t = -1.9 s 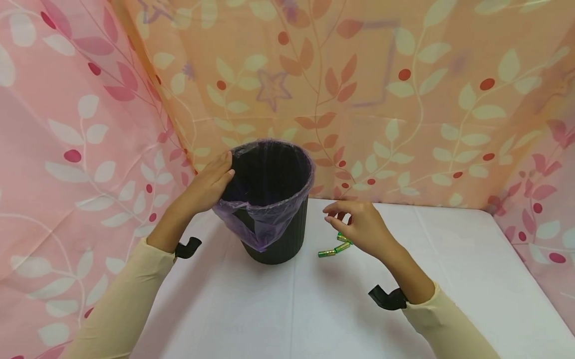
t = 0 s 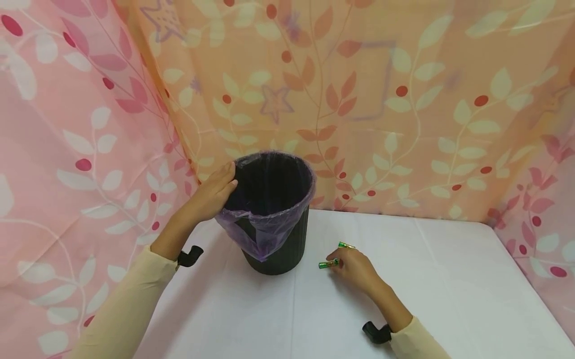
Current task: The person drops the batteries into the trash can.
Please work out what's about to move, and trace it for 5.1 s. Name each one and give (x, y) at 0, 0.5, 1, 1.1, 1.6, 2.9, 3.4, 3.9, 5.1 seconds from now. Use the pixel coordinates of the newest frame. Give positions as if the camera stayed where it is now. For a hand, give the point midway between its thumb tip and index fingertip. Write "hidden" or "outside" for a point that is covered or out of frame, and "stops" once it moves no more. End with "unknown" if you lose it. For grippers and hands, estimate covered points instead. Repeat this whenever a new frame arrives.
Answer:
right hand: (329, 267) (328, 270) (328, 276) (328, 276) (330, 279) (329, 273) (327, 270) stops

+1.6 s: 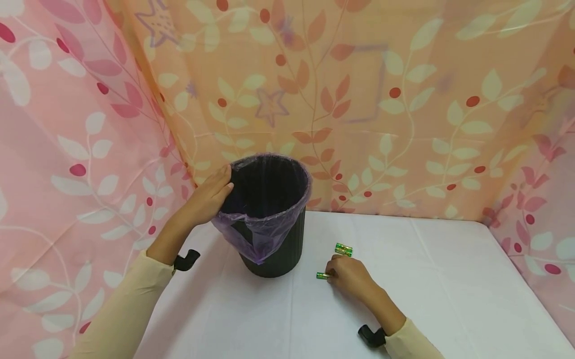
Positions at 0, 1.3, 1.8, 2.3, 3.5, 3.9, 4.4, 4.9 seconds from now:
green and gold battery: (324, 275) (325, 271) (328, 267) (327, 265) (327, 264) (326, 265) (325, 262) (320, 250)
right hand: (327, 280) (326, 274) (324, 272) (324, 269) (323, 269) (322, 269) (322, 265) (318, 255)

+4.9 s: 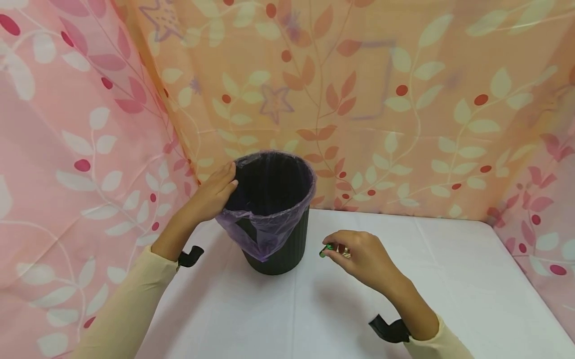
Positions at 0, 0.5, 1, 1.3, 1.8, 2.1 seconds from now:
green and gold battery: (326, 249) (321, 232) (311, 211) (302, 196) (293, 180) hidden
right hand: (323, 253) (318, 237) (306, 216) (297, 200) (287, 183) unknown

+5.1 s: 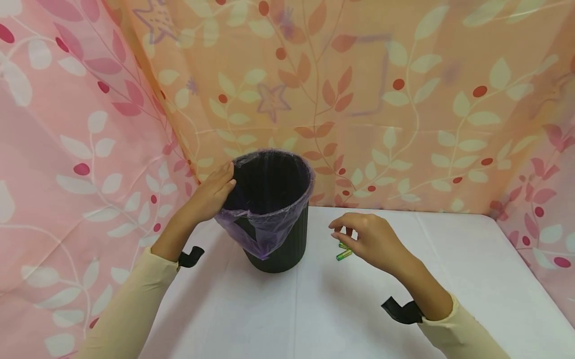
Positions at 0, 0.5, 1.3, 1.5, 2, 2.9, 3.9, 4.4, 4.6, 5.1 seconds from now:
green and gold battery: (344, 254) (344, 254) (344, 254) (344, 254) (344, 254) (344, 256) (347, 268) (348, 265) (348, 264) (349, 258)
right hand: (332, 236) (338, 248) (347, 253) (349, 254) (349, 255) (346, 262) (348, 271) (347, 267) (348, 265) (347, 262)

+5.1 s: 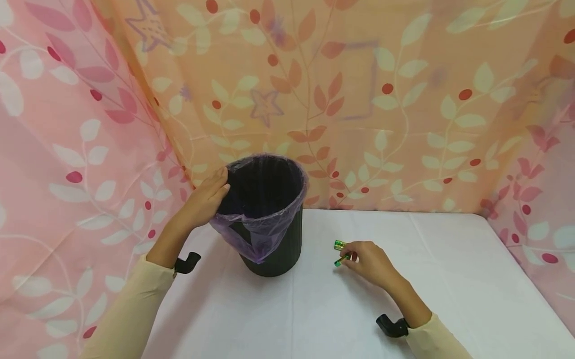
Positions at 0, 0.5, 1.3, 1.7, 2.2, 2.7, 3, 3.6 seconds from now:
green and gold battery: (342, 259) (339, 255) (334, 236) (330, 226) (323, 211) (308, 201) (297, 197) (279, 188)
right hand: (342, 264) (338, 259) (335, 240) (330, 229) (322, 216) (307, 204) (297, 198) (276, 190)

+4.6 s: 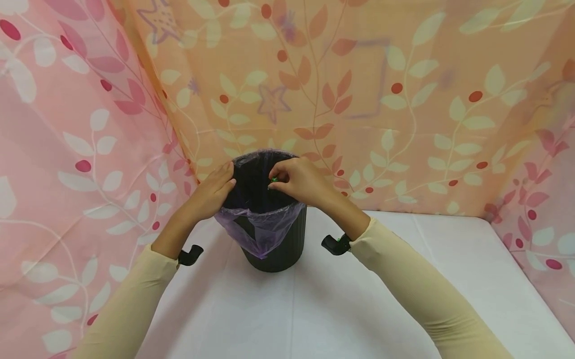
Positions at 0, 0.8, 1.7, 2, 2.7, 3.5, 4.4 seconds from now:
right hand: (268, 184) (265, 182) (288, 190) (300, 192) (319, 210) (335, 232) (342, 247)

